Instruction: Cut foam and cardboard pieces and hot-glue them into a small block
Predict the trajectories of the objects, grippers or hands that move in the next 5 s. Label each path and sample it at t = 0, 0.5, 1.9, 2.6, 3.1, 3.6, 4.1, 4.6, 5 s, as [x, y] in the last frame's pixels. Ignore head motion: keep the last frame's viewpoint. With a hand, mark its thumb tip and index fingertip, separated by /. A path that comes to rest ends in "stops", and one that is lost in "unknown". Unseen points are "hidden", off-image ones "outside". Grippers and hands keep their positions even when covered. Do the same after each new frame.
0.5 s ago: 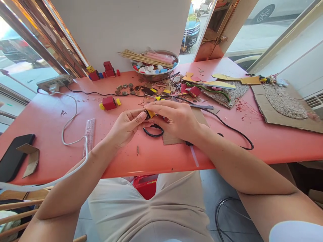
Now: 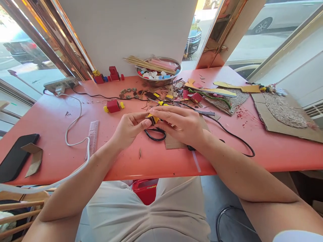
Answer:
yellow foam and cardboard block: [153, 119] [152, 120] [153, 119] [148, 120] [148, 121] [150, 120] [144, 113] [134, 108] [131, 106]
black hot glue gun: [191, 148] [191, 148] [191, 148] [191, 148] [191, 148] [191, 148] [191, 148] [191, 148] [193, 138]
left hand: [158, 124]/[160, 116] [158, 125]/[162, 119] [154, 115]/[158, 121] [153, 108]/[153, 118] [150, 114]/[149, 117] [156, 118]/[152, 117] [145, 107]/[143, 111] [134, 98]/[133, 106] [128, 96]/[129, 101]
right hand: [154, 122]/[144, 116] [153, 122]/[144, 118] [150, 121]/[146, 118] [143, 122]/[140, 114] [143, 123]/[140, 115] [145, 122]/[141, 116] [152, 117]/[149, 97] [191, 109]/[189, 106] [202, 141]/[189, 137]

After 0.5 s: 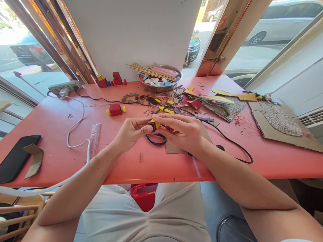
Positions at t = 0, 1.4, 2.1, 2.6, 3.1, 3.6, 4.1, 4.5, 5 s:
yellow foam and cardboard block: [154, 124] [155, 123] [149, 125] [150, 125] [152, 125] [146, 118] [136, 113] [134, 110] [134, 110]
black hot glue gun: [192, 153] [192, 153] [192, 153] [192, 153] [192, 153] [192, 153] [192, 153] [193, 143] [203, 130]
left hand: [160, 130]/[163, 124] [157, 121]/[159, 126] [154, 113]/[154, 123] [151, 118]/[151, 122] [158, 123]/[153, 122] [147, 112]/[144, 116] [137, 103]/[135, 111] [131, 101]/[132, 106] [135, 106]/[133, 106]
right hand: [155, 127]/[147, 122] [152, 126]/[148, 122] [144, 126]/[142, 119] [145, 127]/[142, 120] [147, 126]/[143, 121] [154, 122]/[152, 103] [191, 115]/[189, 112] [202, 147]/[189, 142] [206, 135]/[196, 129]

